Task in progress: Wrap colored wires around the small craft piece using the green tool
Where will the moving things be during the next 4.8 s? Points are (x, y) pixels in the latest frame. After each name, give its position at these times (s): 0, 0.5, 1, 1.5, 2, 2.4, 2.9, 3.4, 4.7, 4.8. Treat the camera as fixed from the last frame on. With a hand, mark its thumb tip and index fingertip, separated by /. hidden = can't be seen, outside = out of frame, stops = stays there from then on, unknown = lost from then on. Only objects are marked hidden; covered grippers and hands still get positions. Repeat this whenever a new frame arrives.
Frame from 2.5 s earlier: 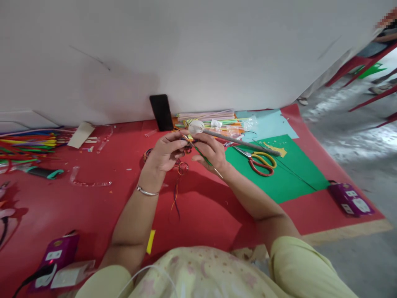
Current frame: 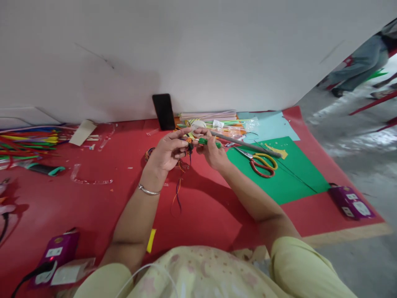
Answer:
green-handled crochet hook: hidden (212, 147) (217, 144) (205, 141) (209, 143) (212, 146) (217, 146) (203, 141) (209, 155) (206, 159)
multicolored cord craft piece: (188, 147) (186, 148) (187, 151) (191, 144) (186, 147) (184, 149) (185, 155) (188, 144) stops
left hand: (188, 145)/(191, 131) (183, 146)/(190, 133) (183, 152)/(191, 141) (188, 142)/(189, 126) (182, 146)/(192, 132) (181, 147)/(191, 133) (181, 153)/(191, 142) (188, 142)/(188, 125) stops

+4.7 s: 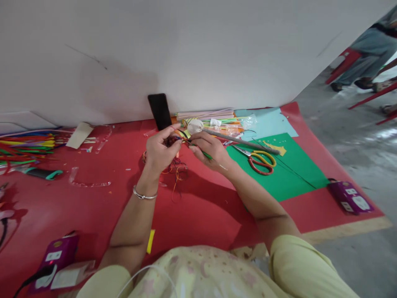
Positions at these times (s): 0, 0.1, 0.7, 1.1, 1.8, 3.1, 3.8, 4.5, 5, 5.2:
green-handled crochet hook: (205, 154) (202, 158) (208, 149) (200, 141) hidden (205, 145) (208, 148) (201, 142) (202, 140) (206, 140)
multicolored cord craft piece: (180, 142) (181, 142) (179, 146) (187, 146) (181, 148) (184, 148) (177, 153) (182, 149) (183, 145) (184, 144)
left hand: (184, 142)/(182, 127) (185, 142)/(183, 127) (182, 147)/(183, 136) (188, 144)/(188, 130) (178, 146)/(184, 131) (185, 145)/(184, 130) (178, 147)/(182, 132) (186, 146)/(186, 130) (186, 145)/(184, 128) (186, 143)/(182, 126)
right hand: (189, 151)/(187, 151) (186, 155)/(186, 149) (196, 148)/(191, 152) (197, 126)/(192, 139) unknown

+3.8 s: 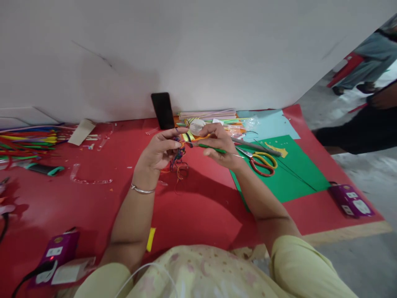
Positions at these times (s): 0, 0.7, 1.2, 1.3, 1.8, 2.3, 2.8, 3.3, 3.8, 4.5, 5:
green-handled crochet hook: (212, 148) (204, 141) (205, 139) (209, 139) (211, 140) (213, 142) (212, 143) (212, 142) (209, 139) (220, 140) (204, 155)
multicolored cord craft piece: (180, 151) (186, 148) (187, 144) (187, 143) (186, 140) (187, 140) (187, 140) (187, 140) (191, 142) (193, 147) (187, 140)
left hand: (182, 146)/(186, 131) (190, 145)/(189, 129) (190, 144)/(188, 127) (189, 143)/(186, 125) (187, 137)/(183, 122) (191, 138)/(183, 120) (191, 138)/(178, 114) (191, 137)/(174, 110) (191, 140)/(183, 114) (193, 149)/(191, 123) (190, 140)/(179, 116)
right hand: (204, 155)/(194, 148) (203, 125)/(196, 137) (205, 126)/(198, 138) (206, 127)/(200, 138) (209, 128)/(199, 136) (210, 131)/(198, 137) (208, 130)/(198, 136) (208, 130)/(199, 137) (210, 127)/(194, 140) (207, 135)/(200, 146) (192, 150)/(190, 144)

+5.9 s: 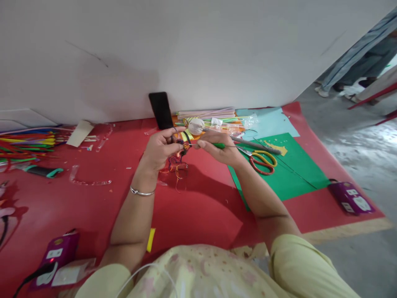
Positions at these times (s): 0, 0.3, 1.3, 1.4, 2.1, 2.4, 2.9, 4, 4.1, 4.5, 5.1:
green-handled crochet hook: (213, 145) (210, 141) (205, 140) (208, 142) (210, 148) (216, 143) (201, 139) (210, 148) (210, 149) (216, 145) (201, 137)
left hand: (185, 147)/(186, 130) (187, 147)/(188, 129) (185, 141)/(185, 122) (185, 142)/(186, 124) (180, 147)/(184, 127) (180, 149)/(186, 132) (184, 142)/(185, 121) (178, 148)/(185, 129) (177, 149)/(185, 131) (181, 152)/(188, 139) (186, 145)/(185, 124)
right hand: (198, 144)/(196, 151) (202, 133)/(196, 147) (205, 130)/(194, 144) (205, 135)/(193, 144) (197, 151)/(192, 146) (203, 141)/(200, 152) (202, 125)/(194, 139) (198, 153)/(192, 144) (197, 154)/(192, 145) (204, 141)/(200, 153) (203, 123)/(193, 139)

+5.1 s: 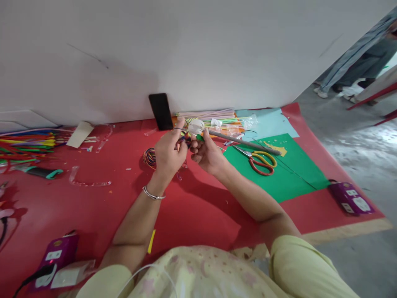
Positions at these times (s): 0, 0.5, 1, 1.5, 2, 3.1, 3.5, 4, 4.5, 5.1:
green-handled crochet hook: (200, 138) (213, 142) (213, 147) (206, 156) (214, 144) (198, 143) (203, 143) (206, 142) (215, 142) (217, 145)
multicolored cord craft piece: (187, 142) (190, 155) (188, 150) (185, 150) (188, 154) (187, 141) (185, 141) (190, 146) (187, 152) (185, 157)
left hand: (186, 146)/(185, 126) (190, 157)/(195, 144) (190, 150)/(192, 136) (186, 150)/(189, 136) (187, 154)/(191, 146) (187, 139)/(186, 127) (189, 143)/(186, 130) (192, 144)/(188, 132) (190, 150)/(190, 136) (186, 153)/(190, 141)
right hand: (202, 124)/(193, 140) (206, 136)/(202, 150) (197, 145)/(199, 154) (190, 158)/(188, 149) (199, 139)/(200, 152) (202, 126)/(190, 142) (204, 135)/(191, 143) (208, 132)/(193, 140) (210, 141)/(195, 144) (206, 146)/(197, 151)

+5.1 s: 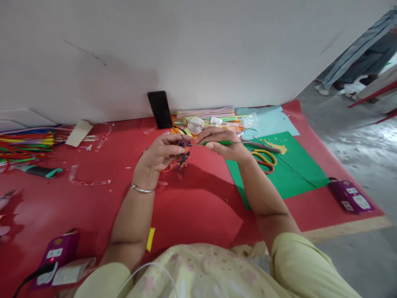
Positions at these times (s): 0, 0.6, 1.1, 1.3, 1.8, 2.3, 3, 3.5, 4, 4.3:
green-handled crochet hook: (216, 143) (216, 144) (215, 141) (199, 140) (201, 138) (210, 139) (218, 140) (203, 138) (206, 140) (207, 139)
multicolored cord craft piece: (184, 155) (184, 155) (187, 153) (188, 144) (191, 142) (186, 146) (183, 149) (191, 144) stops
left hand: (185, 151)/(189, 139) (184, 152)/(190, 140) (191, 151)/(192, 139) (190, 141)/(188, 124) (190, 137)/(186, 122) (186, 144)/(188, 129) (183, 148)/(186, 134) (191, 141)/(188, 124) (185, 134)/(184, 122) (187, 132)/(186, 122)
right hand: (205, 144)/(197, 149) (203, 148)/(195, 149) (204, 136)/(196, 147) (199, 126)/(189, 138) (203, 125)/(189, 136) (207, 136)/(194, 143) (208, 138)/(199, 146) (200, 127)/(191, 138) (197, 132)/(189, 138) (199, 130)/(191, 137)

